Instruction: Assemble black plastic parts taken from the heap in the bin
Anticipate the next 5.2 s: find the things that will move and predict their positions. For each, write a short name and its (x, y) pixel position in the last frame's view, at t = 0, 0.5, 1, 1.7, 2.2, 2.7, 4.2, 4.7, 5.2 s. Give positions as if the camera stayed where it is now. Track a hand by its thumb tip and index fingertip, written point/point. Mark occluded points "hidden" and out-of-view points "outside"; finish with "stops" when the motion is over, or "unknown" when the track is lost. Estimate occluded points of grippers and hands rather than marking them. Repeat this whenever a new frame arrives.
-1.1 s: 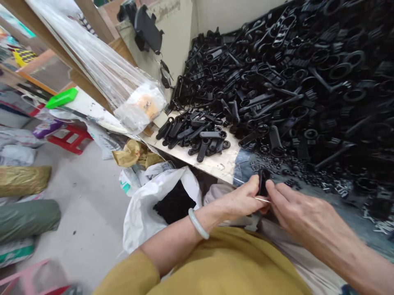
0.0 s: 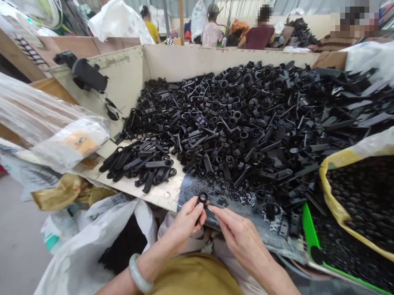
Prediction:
black plastic ring-ended clip assembly: (201, 205) (200, 204) (200, 204) (203, 206) (206, 208) (206, 208) (196, 199) (213, 206) (208, 205)
thin metal pick tool: (211, 210) (207, 209) (208, 210) hidden hidden hidden (223, 210) (232, 216) (242, 224)
left hand: (209, 202)/(205, 209) (209, 200)/(204, 208) (208, 201)/(205, 207) (210, 209)/(211, 206) (210, 212)/(209, 215) (210, 212)/(209, 214) (200, 198)/(201, 199) (226, 210)/(217, 209) (221, 206)/(213, 201)
right hand: (221, 216)/(208, 209) (218, 215)/(203, 210) (217, 214)/(203, 210) (219, 216)/(208, 220) (229, 218)/(214, 216) (230, 217)/(214, 215) (238, 218)/(225, 207) (244, 226)/(224, 206) (249, 227)/(237, 218)

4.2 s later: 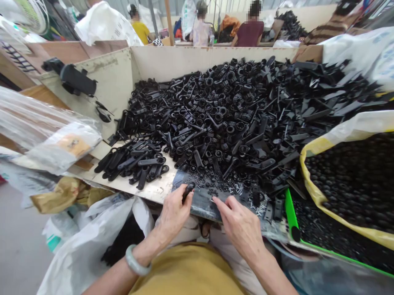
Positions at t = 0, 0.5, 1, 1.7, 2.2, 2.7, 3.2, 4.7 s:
black plastic ring-ended clip assembly: (187, 193) (201, 197) (197, 197) (196, 212) (196, 213) (191, 202) (209, 201) (183, 196)
thin metal pick tool: (213, 201) (220, 206) (229, 212) hidden hidden hidden hidden (214, 198)
left hand: (190, 191)/(192, 192) (212, 200)/(206, 200) (208, 196)/(202, 193) (205, 213)/(201, 220) (206, 214)/(202, 218) (202, 207)/(197, 211) (209, 202)/(207, 208) (198, 197)/(197, 201)
right hand: (226, 207)/(215, 198) (232, 214)/(214, 197) (235, 214)/(225, 207) (205, 204)/(196, 194) (206, 204)/(193, 196) (233, 195)/(230, 194) (220, 196)/(216, 200) (206, 198)/(205, 200)

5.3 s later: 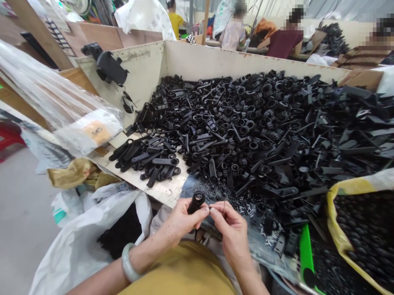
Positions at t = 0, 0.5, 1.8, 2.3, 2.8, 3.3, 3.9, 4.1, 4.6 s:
black plastic ring-ended clip assembly: (196, 203) (199, 202) (209, 207) (204, 206) (205, 205) (205, 205) (207, 207) (204, 204) (197, 188)
thin metal pick tool: (224, 211) (226, 216) (221, 216) (219, 218) (214, 210) (213, 209) (212, 213) (232, 206) (290, 186)
left hand: (212, 208)/(205, 214) (214, 207)/(206, 217) (214, 212)/(212, 216) (212, 209)/(207, 216) (212, 205)/(209, 212) (213, 204)/(208, 213) (212, 208)/(207, 214) (214, 208)/(208, 210) (206, 191)/(200, 193)
right hand: (212, 210)/(209, 211) (217, 211)/(213, 210) (218, 214)/(214, 212) (222, 218)/(213, 206) (224, 219)/(213, 208) (222, 217)/(212, 209) (221, 220)/(211, 213) (217, 221)/(209, 215) (291, 197)/(291, 185)

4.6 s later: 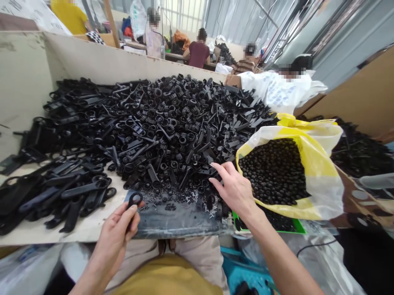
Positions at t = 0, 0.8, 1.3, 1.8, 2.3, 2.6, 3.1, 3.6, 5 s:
black plastic ring-ended clip assembly: (133, 205) (139, 203) (141, 203) (146, 202) (141, 219) (34, 194) hidden hidden hidden
thin metal pick tool: (212, 167) (175, 216) (171, 215) (175, 204) (162, 189) (156, 181) (147, 170) (139, 226) hidden
flat black plastic cover strip: hidden (153, 214) (150, 214) (147, 209) hidden hidden hidden hidden hidden
left hand: (141, 204)/(140, 208) (147, 206)/(149, 195) (146, 204)/(152, 199) (151, 204)/(156, 204) (136, 236)/(144, 221) (63, 198)/(68, 181) (50, 186)/(50, 168) (148, 205)/(156, 212) (164, 226)/(165, 218)
right hand: (214, 176)/(213, 166) (157, 217)/(157, 214) (153, 216)/(152, 213) (155, 207)/(160, 203) (129, 224)/(139, 228) (141, 183)/(142, 178) (147, 176)/(149, 174) (146, 216)/(141, 214) (166, 220)/(156, 208)

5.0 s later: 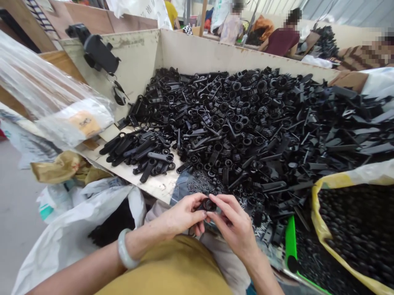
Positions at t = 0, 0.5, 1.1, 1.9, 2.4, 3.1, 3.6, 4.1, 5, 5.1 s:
thin metal pick tool: hidden hidden hidden hidden hidden hidden (218, 206) (209, 192) (216, 205) (216, 205)
black plastic ring-ended clip assembly: (206, 206) (203, 213) (205, 221) (192, 212) (192, 212) (190, 222) (182, 191) (183, 190) (186, 196) (187, 196)
left hand: (213, 214)/(212, 207) (205, 222)/(210, 217) (204, 218)/(205, 224) (192, 222)/(195, 207) (200, 223)/(197, 214) (194, 229)/(197, 225) (184, 194)/(183, 195) (189, 191)/(183, 198) (201, 199)/(194, 203) (201, 199)/(194, 203)
right hand: (215, 210)/(211, 195) (211, 217)/(206, 205) (208, 226)/(206, 207) (197, 201)/(191, 197) (199, 203)/(193, 203) (193, 214)/(188, 212) (215, 203)/(209, 204) (211, 192)/(206, 195) (204, 200)/(201, 201) (204, 200)/(201, 202)

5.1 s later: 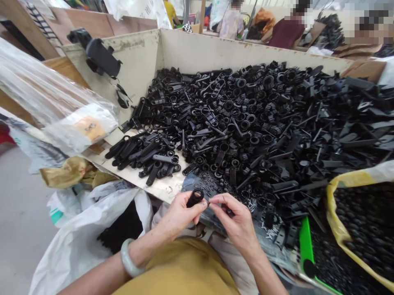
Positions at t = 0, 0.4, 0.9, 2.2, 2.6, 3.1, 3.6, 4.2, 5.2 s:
thin metal pick tool: (225, 208) (228, 213) (230, 217) (217, 215) (213, 214) (204, 205) (199, 202) (261, 182) (233, 216)
black plastic ring-ended clip assembly: (195, 199) (197, 201) (199, 199) (203, 203) (198, 200) (199, 200) (198, 200) (204, 195) (202, 188)
left hand: (210, 202)/(202, 206) (214, 204)/(206, 207) (215, 205)/(208, 206) (207, 210)/(206, 214) (201, 202)/(201, 203) (204, 203)/(202, 203) (207, 200)/(199, 199) (214, 200)/(206, 200) (214, 187)/(208, 179)
right hand: (212, 203)/(209, 205) (215, 206)/(212, 210) (218, 209)/(214, 208) (211, 210)/(206, 211) (213, 214)/(206, 201) (215, 210)/(204, 204) (211, 213)/(202, 203) (256, 185)/(253, 182) (221, 206)/(218, 204)

